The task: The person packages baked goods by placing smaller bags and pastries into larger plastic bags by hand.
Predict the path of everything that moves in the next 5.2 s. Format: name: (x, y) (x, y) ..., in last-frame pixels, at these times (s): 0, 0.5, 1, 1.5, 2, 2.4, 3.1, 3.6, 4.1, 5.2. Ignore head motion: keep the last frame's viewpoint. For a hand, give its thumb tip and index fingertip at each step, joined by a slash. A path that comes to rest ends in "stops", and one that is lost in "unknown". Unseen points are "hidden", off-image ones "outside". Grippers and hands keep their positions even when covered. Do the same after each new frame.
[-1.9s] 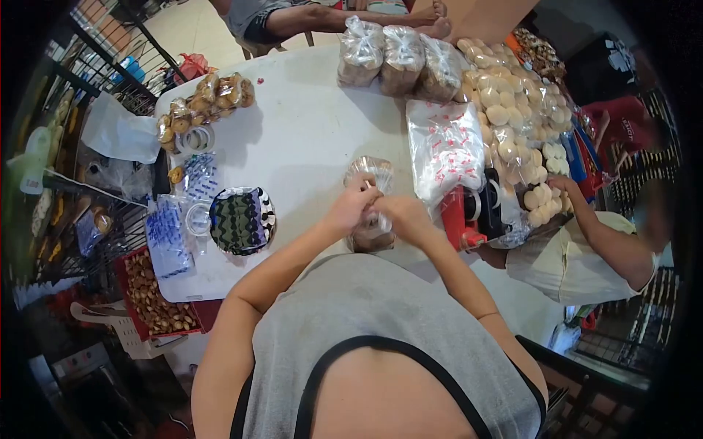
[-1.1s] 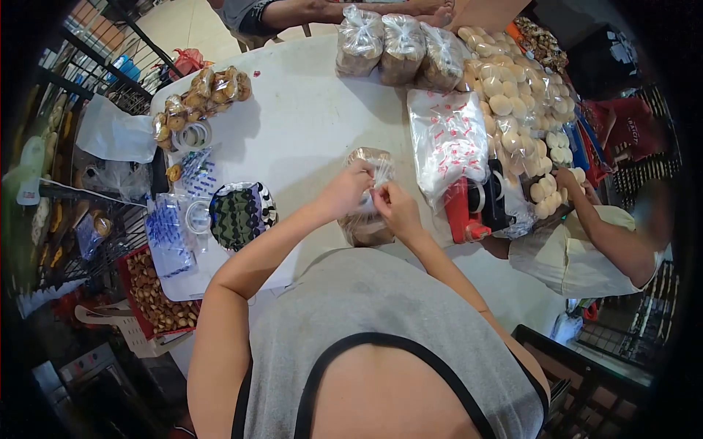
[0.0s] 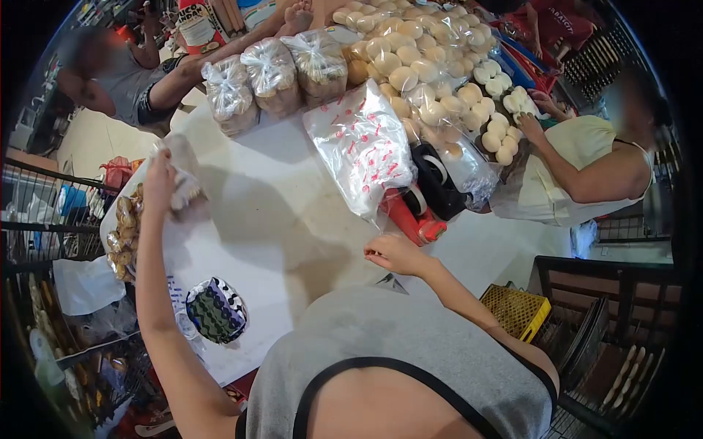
large knotted bag of pastries: (181, 178) (193, 126) stops
large clear plastic bag: (360, 148) (370, 182) (374, 171) (372, 179) (360, 187) (313, 227) (256, 315) (225, 341) (219, 349) (227, 312)
green zigzag patterned pouch: (216, 311) (216, 311) (216, 311) (216, 311) (216, 311) (216, 311) (216, 311) (208, 309) (226, 268) (226, 268)
left hand: (171, 168)/(169, 153) (367, 179)/(368, 179) (375, 181)/(374, 167) (366, 166)/(365, 163) (333, 163)/(336, 164) (297, 233)/(292, 229) (220, 312)/(225, 311) (201, 348)/(204, 349) (182, 331)/(182, 329) (198, 344)/(191, 331)
right hand: (370, 255)/(370, 250) (417, 189)/(420, 179) (394, 156)/(396, 156) (387, 180)/(381, 167) (377, 186)/(373, 176) (312, 225)/(304, 217) (224, 317)/(223, 304) (213, 300)/(220, 285) (199, 330)/(176, 300) (254, 292)/(246, 287)

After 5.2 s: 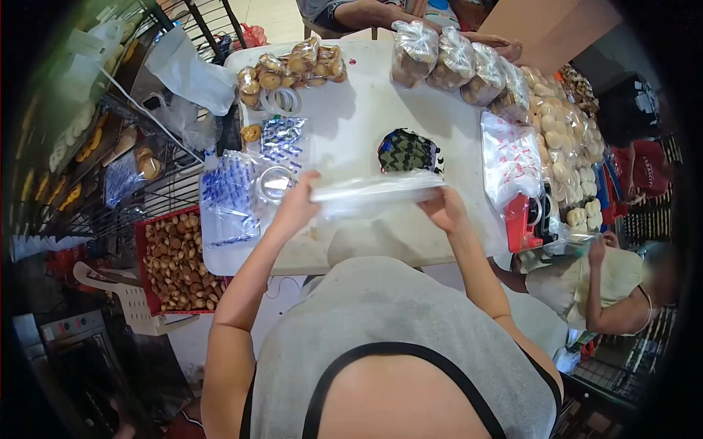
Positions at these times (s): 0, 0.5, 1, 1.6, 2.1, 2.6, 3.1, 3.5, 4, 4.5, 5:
large clear plastic bag: (373, 192) (351, 185) (340, 190) (351, 203) (346, 195) stops
small pastry packet: hidden hidden hidden hidden hidden hidden hidden hidden (374, 119) (382, 103) (366, 120)
small pastry packet: hidden hidden hidden hidden hidden hidden hidden (397, 107) (420, 129) (424, 139) (424, 139)
left hand: (316, 200)/(322, 181) (289, 165)/(284, 154) (289, 186)/(289, 186) (356, 244)/(361, 220) (354, 228)/(352, 187) stops
right hand: (428, 189)/(420, 180) (421, 196)/(411, 186) (396, 182)/(390, 178) (358, 173)/(342, 169) (329, 141)/(314, 135) (259, 67)/(261, 53) (294, 71)/(296, 57) (363, 139)/(342, 126) (404, 129)/(407, 114) (383, 117)/(386, 106) (362, 123)/(366, 127)

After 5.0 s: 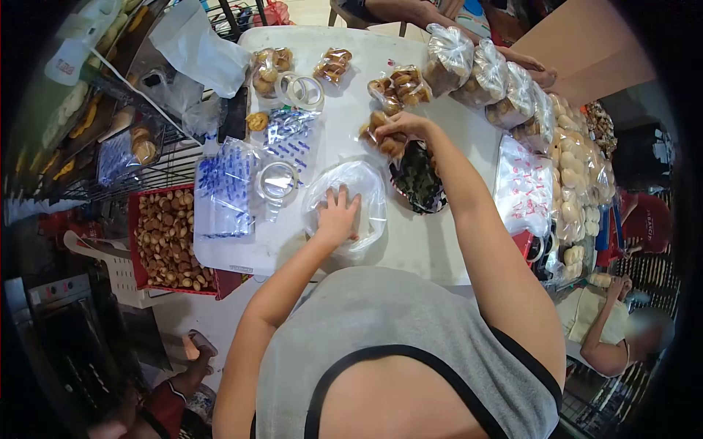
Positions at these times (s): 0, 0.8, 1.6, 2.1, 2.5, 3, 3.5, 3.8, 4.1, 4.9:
large clear plastic bag: (345, 204) (336, 182) (349, 211) (341, 206) (345, 206) (347, 209) (349, 200) (349, 200) (347, 197) (355, 202)
small pastry packet: (383, 127) (376, 118) (344, 183) (334, 185) (343, 175) (343, 172) (352, 165) stops
small pastry packet: (381, 143) (383, 137) (346, 203) (335, 204) (343, 194) (340, 191) (353, 184) stops
small pastry packet: (441, 157) (441, 157) (441, 157) (441, 157) (441, 157) (441, 157) (440, 159) (438, 149) (348, 211) (357, 201)
left hand: (355, 239)/(359, 196) (324, 191)/(331, 182) (326, 194)/(330, 172) (357, 249)/(352, 239) (361, 257)/(353, 247) (364, 260)/(352, 255) (357, 245)/(361, 242) (356, 248)/(361, 243) (355, 254)/(358, 246) (356, 257)/(359, 252)
right hand: (379, 130)/(382, 134) (378, 142)/(379, 101) (350, 211)/(345, 182) (341, 207)/(330, 183) (345, 190)/(342, 173) (346, 189)/(336, 166) (431, 157)/(434, 158) (431, 163)/(437, 154) (355, 226)/(349, 200) (403, 87)/(427, 73)

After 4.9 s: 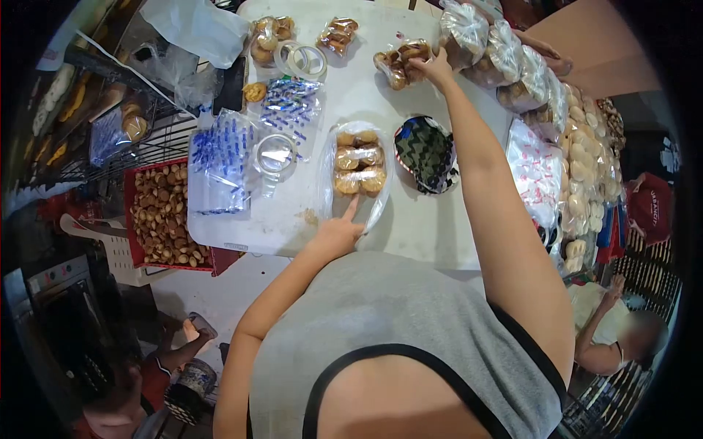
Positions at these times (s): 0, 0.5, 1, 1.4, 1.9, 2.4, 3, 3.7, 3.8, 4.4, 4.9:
small pastry packet: (390, 69) (385, 65) (395, 73) (375, 89) (384, 77) (356, 196) (347, 199) (357, 193) stops
small pastry packet: (411, 61) (382, 107) (382, 107) (378, 109) (398, 102) (350, 218) (353, 219) (363, 211) stops
small pastry packet: (424, 59) (424, 59) (424, 59) (424, 59) (424, 59) (424, 59) (424, 59) (424, 59) (424, 59) (409, 65) (437, 70)
small pastry packet: (264, 45) (264, 45) (264, 45) (264, 45) (264, 45) (264, 45) (264, 45) (264, 45) (264, 45) (261, 29) (441, 139)
left hand: (356, 236)/(359, 231) (351, 237)/(355, 233) (353, 235)/(355, 233) (352, 235)/(355, 229) (360, 233)/(362, 220) (369, 230)/(383, 213) (351, 239)/(349, 240) (363, 232)/(362, 226) (359, 231)/(356, 224) (277, 35)/(244, 31) (401, 73)/(399, 51)
right hand: (413, 60)/(438, 48) (377, 98)/(389, 68) (400, 80)/(397, 84) (386, 118)/(380, 91) (386, 98)/(384, 58) (366, 224)/(341, 181) (360, 219)/(345, 186) (357, 196)/(344, 181) (372, 155)/(361, 140) (409, 85)/(408, 64) (433, 71)/(439, 67)

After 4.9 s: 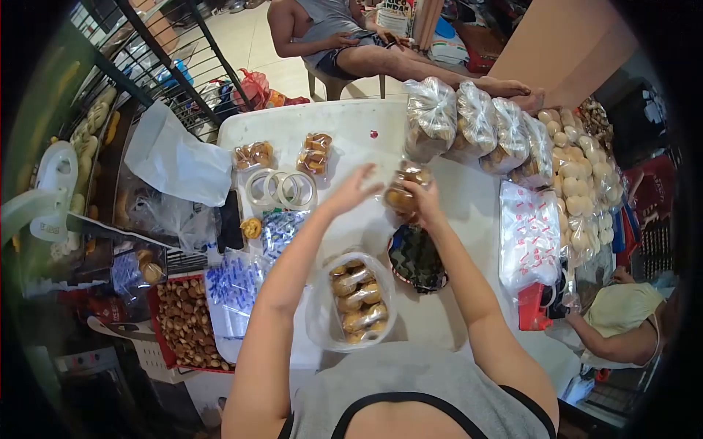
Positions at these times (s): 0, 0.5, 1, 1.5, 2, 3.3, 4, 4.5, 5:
green zigzag patterned pouch: (417, 258) (417, 258) (417, 258) (417, 258) (417, 258) (418, 250) (265, 217) stops
small pastry packet: (409, 187) (436, 131) (415, 191) (412, 192) (417, 216) (473, 317) (466, 310) (468, 319) (459, 314)
small pastry packet: (399, 201) (399, 201) (399, 201) (399, 201) (399, 201) (399, 201) (399, 201) (399, 201) (503, 250)
small pastry packet: (315, 154) (338, 172) (376, 194) (377, 193) (392, 197) (463, 255) (470, 252) (457, 294) (452, 297)
small pastry packet: (253, 156) (253, 156) (253, 156) (261, 155) (262, 167) (397, 201) stops
left hand: (378, 191)/(372, 166) (341, 190)/(336, 181) (354, 172)/(342, 160) (260, 163)/(253, 146) (272, 175)/(250, 162) (413, 252)/(393, 235) (462, 277)/(468, 252) (454, 302)/(456, 286) (497, 237)/(494, 219)
right hand: (407, 181)/(413, 169) (459, 152)/(438, 131) (416, 179)/(415, 166) (380, 218)/(377, 186) (401, 223)/(398, 198) (466, 316)/(479, 284) (469, 318)/(469, 301) (471, 319)/(475, 308) (461, 318)/(463, 287)

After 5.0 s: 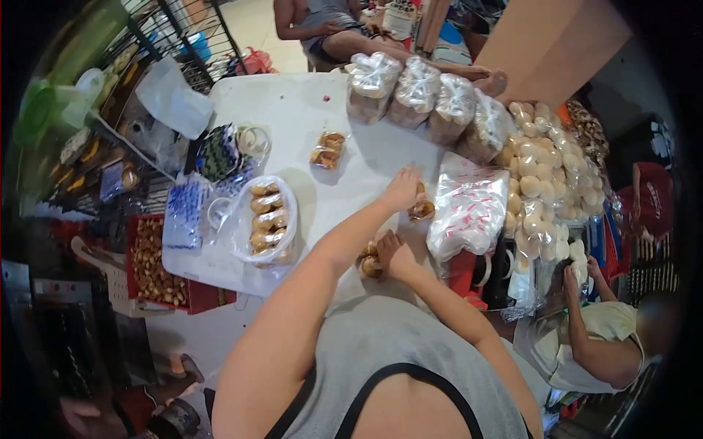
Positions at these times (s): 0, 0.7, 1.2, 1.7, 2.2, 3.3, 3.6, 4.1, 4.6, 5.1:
small pastry packet: (371, 267) (363, 275) (358, 268) (286, 222) (271, 226) (268, 216) stops
small pastry packet: (420, 202) (361, 233) (355, 233) (263, 174) hidden (263, 185) stops
small pastry packet: (369, 250) (361, 256) (357, 251) (278, 191) (260, 211) (266, 197) stops
small pastry packet: (327, 150) (327, 150) (327, 150) (327, 150) (327, 150) (328, 158) (347, 180) (260, 240) (259, 239) (269, 235)
left hand: (422, 195)/(420, 176) (357, 245)/(365, 220) (315, 215)/(309, 184) (269, 176)/(267, 171) (266, 175)/(268, 169) (272, 263)/(274, 248) (276, 265)/(278, 253) (274, 264)/(287, 254) (260, 264)/(267, 254) (259, 269)/(265, 263)
right hand: (375, 274)/(379, 239) (369, 277)/(371, 253) (366, 270)/(362, 242) (281, 233)/(281, 197) (265, 226)/(272, 198) (316, 178)/(326, 165) (354, 186)/(343, 176) (272, 251)/(265, 235) (265, 246)/(254, 246) (389, 200)/(411, 183)

